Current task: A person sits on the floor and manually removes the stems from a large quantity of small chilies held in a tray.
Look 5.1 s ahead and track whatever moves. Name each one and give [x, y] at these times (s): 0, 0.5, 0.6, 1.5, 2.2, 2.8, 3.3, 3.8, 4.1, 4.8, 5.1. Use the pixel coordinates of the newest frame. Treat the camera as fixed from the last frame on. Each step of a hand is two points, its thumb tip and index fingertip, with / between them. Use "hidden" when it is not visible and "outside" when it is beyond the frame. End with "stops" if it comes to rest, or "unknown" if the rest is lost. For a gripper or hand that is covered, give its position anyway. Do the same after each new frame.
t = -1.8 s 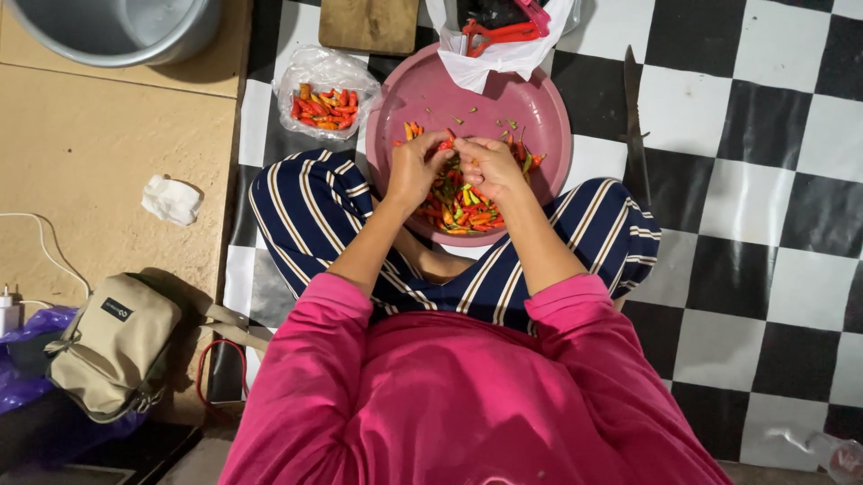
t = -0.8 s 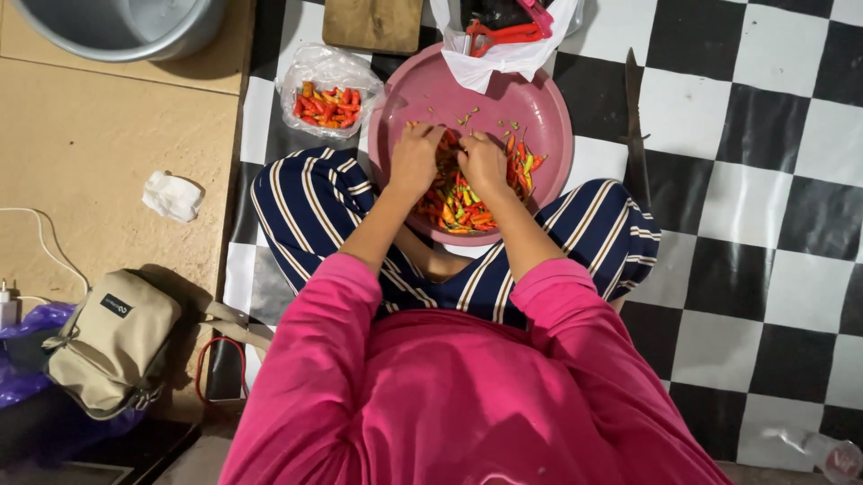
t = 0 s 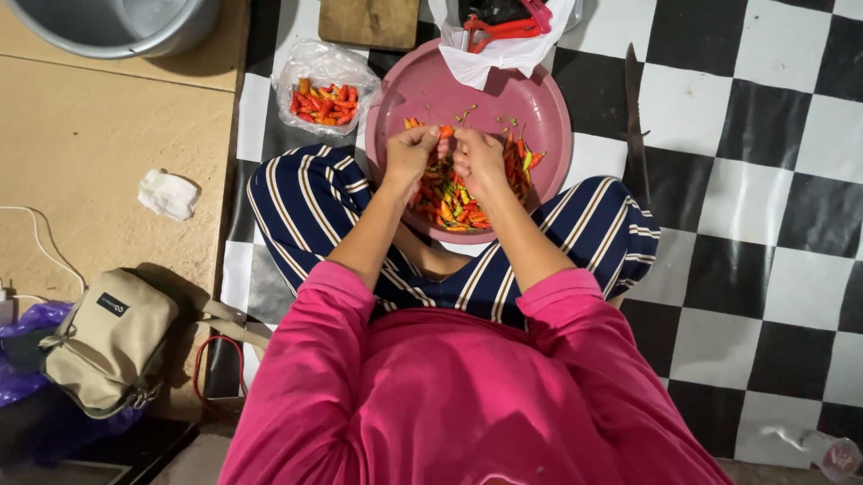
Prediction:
left hand: [437, 129]/[441, 129] [325, 107]/[314, 86] [339, 111]/[322, 87] [339, 103]/[329, 84] [445, 134]/[446, 128] [334, 109]/[331, 91] [428, 137]/[431, 138] [356, 107]/[358, 106] [347, 113]/[347, 102] [456, 137]/[455, 136] [445, 138]/[445, 134]
right hand: [458, 130]/[466, 142] [449, 153]/[449, 144] [453, 158]/[455, 163] [450, 163]/[451, 156] [449, 151]/[455, 145] [449, 158]/[445, 142] [433, 153]/[440, 147] [457, 151]/[461, 145] [452, 155]/[441, 124] [470, 147]/[469, 139] [453, 148]/[452, 141]

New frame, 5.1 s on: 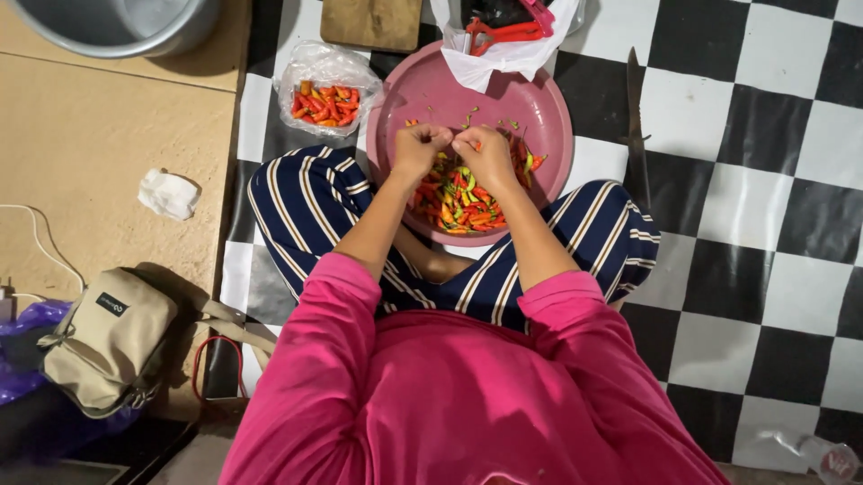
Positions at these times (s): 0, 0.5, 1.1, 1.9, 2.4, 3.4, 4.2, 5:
orange chili: hidden hidden hidden hidden hidden hidden [444, 133] [287, 101]
left hand: [447, 137]/[447, 133] [331, 108]/[317, 88] [441, 137]/[436, 130] [405, 114]/[407, 117] [391, 118]/[389, 117] [455, 139]/[460, 136] [437, 122]/[441, 117] [416, 121]/[419, 121]
right hand: [455, 147]/[454, 140] [474, 152]/[472, 145] [456, 139]/[452, 137] [469, 143]/[468, 145] [466, 152]/[464, 144] [466, 124]/[461, 134] [458, 122]/[454, 129] [464, 148]/[460, 141]

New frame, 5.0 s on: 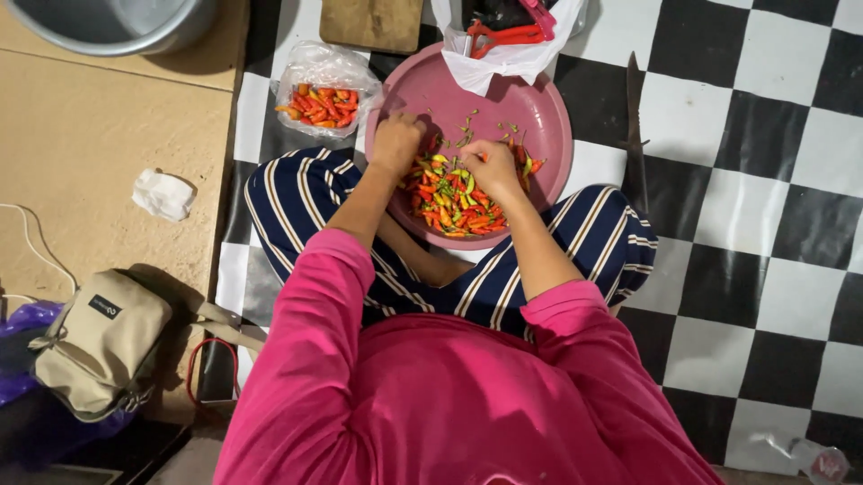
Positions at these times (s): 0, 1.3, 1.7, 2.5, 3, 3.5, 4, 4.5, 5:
red chili: hidden hidden hidden [475, 160] [464, 158] [476, 164] [448, 147] [441, 150] hidden
left hand: [416, 130]/[419, 130] [443, 137]/[443, 132] [445, 149]/[452, 127] [342, 107]/[342, 93] [454, 162]/[456, 153] [421, 136]/[421, 135] [423, 142]/[428, 136] [434, 142]/[435, 143] [321, 94]/[309, 83]
right hand: [464, 159]/[460, 151] [458, 143]/[454, 148] [453, 146]/[455, 144] [481, 131]/[464, 128] [464, 142]/[459, 132] [474, 136]/[470, 144] [448, 157]/[450, 131] [447, 146]/[445, 153] [505, 161]/[528, 132]

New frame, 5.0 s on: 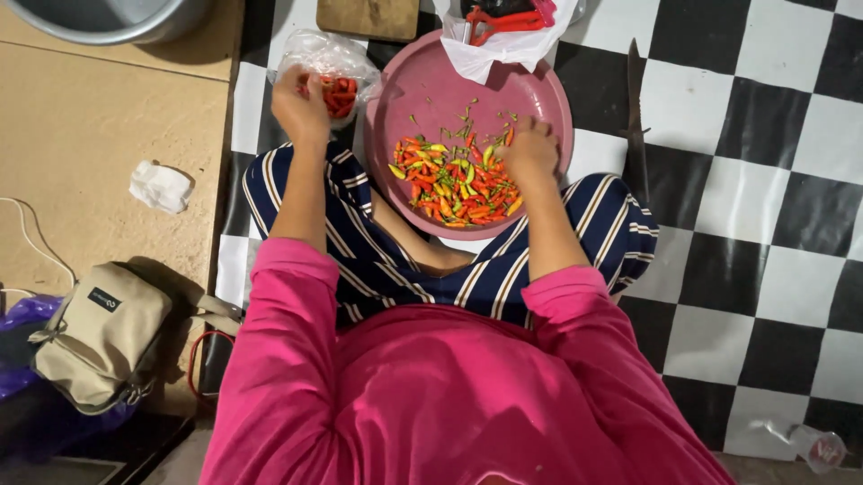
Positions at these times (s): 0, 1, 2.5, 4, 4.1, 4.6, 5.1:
left hand: [314, 81]/[301, 69] [441, 126]/[440, 128] [452, 131]/[451, 122] [444, 134]/[441, 120] [456, 144]/[447, 127] [435, 135]/[432, 144] [346, 100]/[342, 72]
right hand: [502, 151]/[526, 121] [451, 151]/[450, 128] [450, 134]/[446, 130] [486, 111]/[451, 120] [483, 113]/[451, 125] [447, 139]/[450, 142] [483, 124]/[475, 130]

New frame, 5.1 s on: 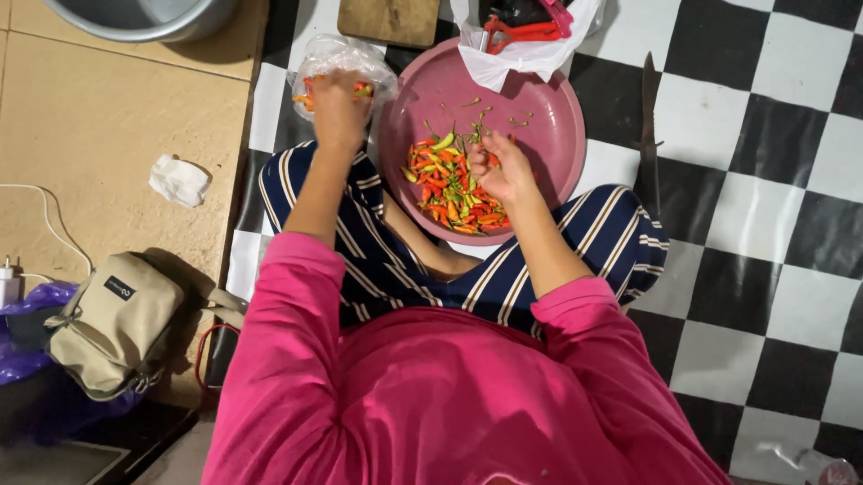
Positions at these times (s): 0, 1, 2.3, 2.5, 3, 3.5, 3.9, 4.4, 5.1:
red chili: [494, 160] [471, 149] hidden hidden hidden hidden hidden hidden hidden
left hand: [361, 105]/[359, 77] [475, 160]/[477, 159] [445, 147]/[441, 136] [455, 151]/[453, 140] [433, 152]/[441, 148] [352, 101]/[346, 86] [463, 143]/[463, 138] [443, 137]/[446, 138] [348, 106]/[347, 99]
right hand: [495, 132]/[487, 138] [487, 128]/[455, 137] [452, 155]/[455, 141] [451, 164]/[450, 152] [478, 141]/[476, 146] [506, 148]/[512, 145] [462, 151]/[470, 136] [451, 166]/[455, 160] [468, 135]/[471, 143]

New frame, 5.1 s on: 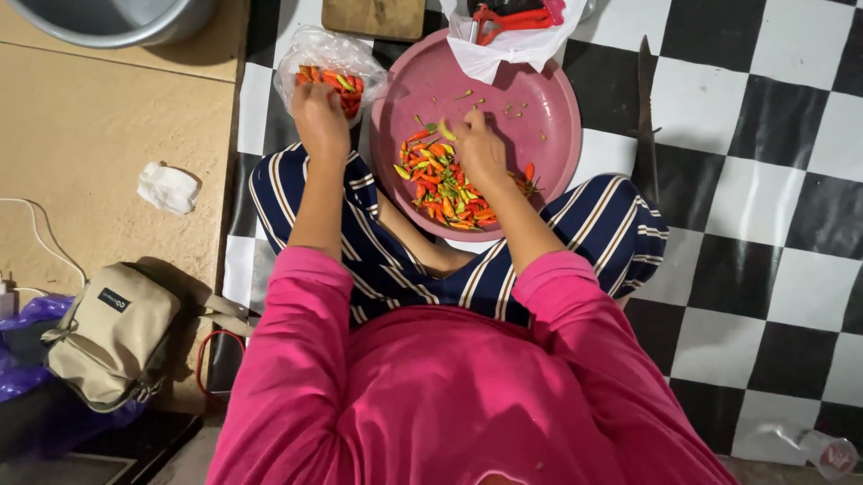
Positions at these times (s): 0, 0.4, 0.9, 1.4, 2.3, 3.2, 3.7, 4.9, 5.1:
left hand: [333, 98]/[332, 91] [432, 133]/[434, 124] [330, 81]/[319, 67] [434, 132]/[436, 120] [414, 133]/[419, 122] [445, 130]/[444, 124] [415, 100]/[414, 98] [428, 134]/[424, 134] [432, 132]/[431, 137]
right hand: [458, 124]/[462, 132] [439, 152]/[446, 154] [445, 151]/[441, 129] [455, 133]/[450, 125] [465, 116]/[468, 124] [442, 152]/[449, 119] [461, 111]/[458, 115] [457, 121]/[453, 133] [450, 134]/[450, 135]

